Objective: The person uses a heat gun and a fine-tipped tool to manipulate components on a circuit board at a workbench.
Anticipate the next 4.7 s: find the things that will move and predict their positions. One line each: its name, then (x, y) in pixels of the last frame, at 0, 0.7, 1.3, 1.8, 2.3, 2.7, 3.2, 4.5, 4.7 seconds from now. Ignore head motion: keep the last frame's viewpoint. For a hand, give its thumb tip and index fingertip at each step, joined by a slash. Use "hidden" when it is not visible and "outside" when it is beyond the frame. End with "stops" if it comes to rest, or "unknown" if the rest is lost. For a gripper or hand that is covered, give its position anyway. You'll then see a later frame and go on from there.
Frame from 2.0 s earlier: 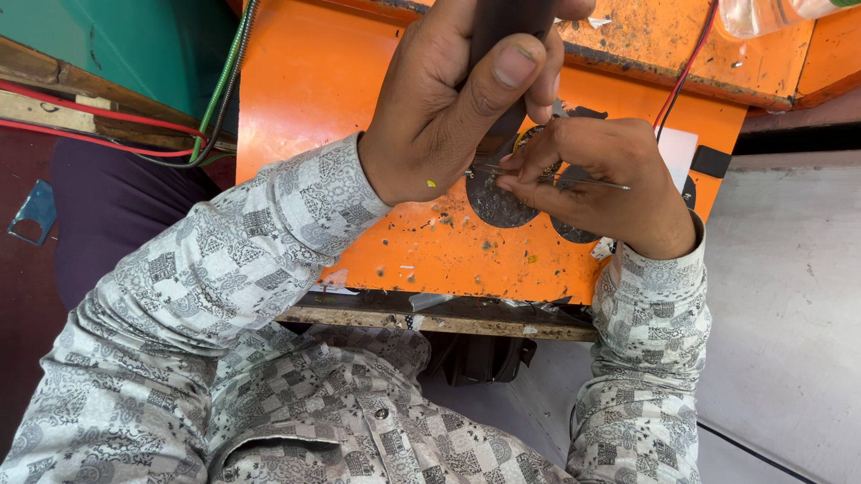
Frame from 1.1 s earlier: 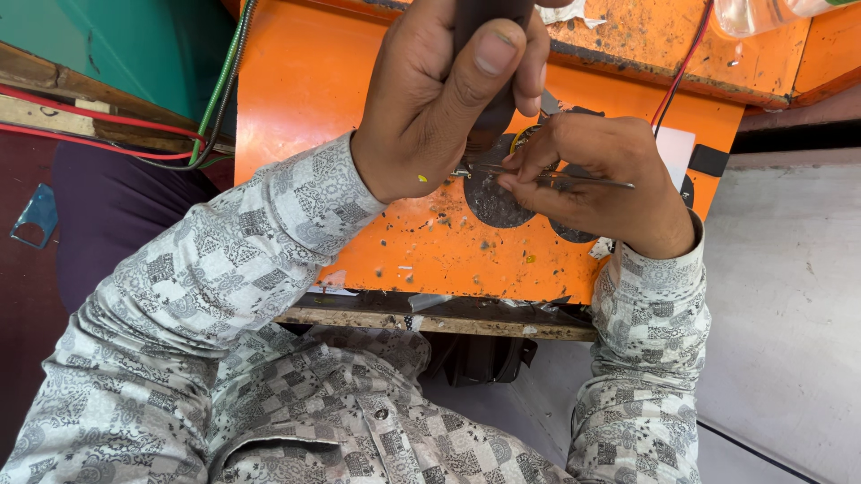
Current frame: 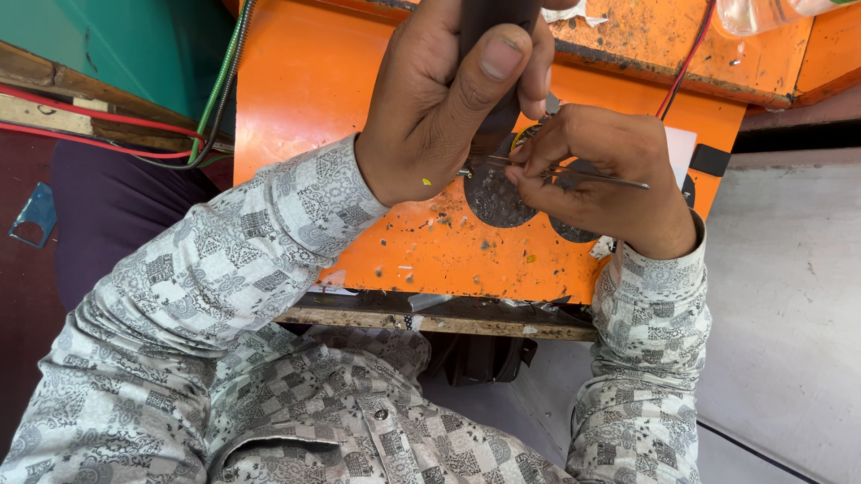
black heat gun: (495, 60) (466, 71) (472, 74) (476, 69) (479, 67) (476, 68) (472, 65) (480, 60) (481, 60)
metal tweezers: (565, 172) (560, 182) (550, 179) stops
left hand: (500, 60)/(545, 27) (446, 2)/(492, 65) (475, 17)/(499, 77) (483, 26)/(503, 78) (495, 30)/(515, 66) (482, 33)/(507, 74) (489, 28)/(505, 74) (485, 47)/(512, 61) (481, 57)/(508, 57)
right hand: (511, 174)/(540, 168) (506, 186)/(534, 178) (503, 188)/(528, 177) (500, 187)/(528, 178) (501, 193)/(525, 179) (504, 191)/(526, 178) (502, 193)/(526, 179) (510, 190)/(528, 178) (509, 191)/(528, 178)

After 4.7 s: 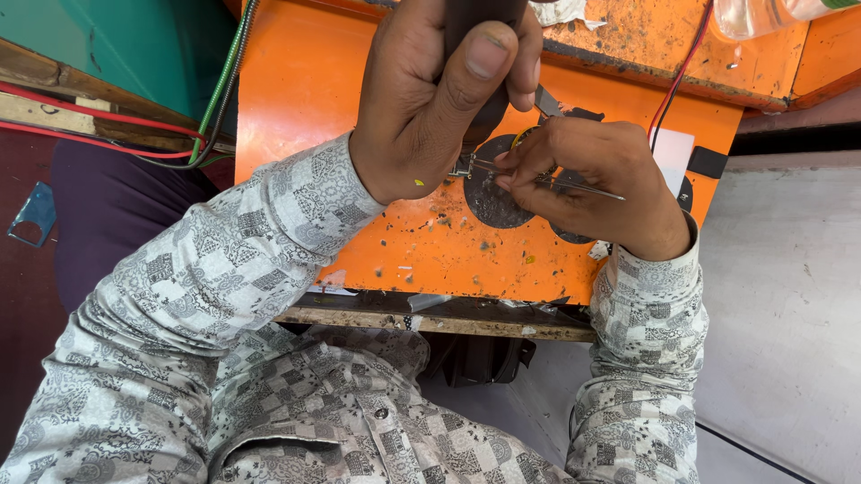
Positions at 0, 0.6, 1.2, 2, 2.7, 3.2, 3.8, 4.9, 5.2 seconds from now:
black heat gun: (482, 60) (461, 62) (454, 62) (456, 62) (433, 38) (420, 25) (428, 26) stops
metal tweezers: (552, 180) (549, 181) (550, 180) (548, 180) (531, 170) (511, 166) stops
left hand: (482, 57)/(508, 58) (467, 26)/(494, 65) (459, 9)/(487, 62) (467, 18)/(490, 69) outside/(484, 35) outside/(487, 35) (444, 17)/(492, 36) (460, 19)/(495, 37) (449, 22)/(491, 43)
right hand: (509, 191)/(527, 178) (505, 189)/(525, 178) (506, 186)/(526, 176) (506, 188)/(528, 178) (481, 175)/(501, 171) (465, 169)/(485, 166) (463, 168)/(479, 165) (465, 176)/(489, 174) (466, 175)/(488, 172)

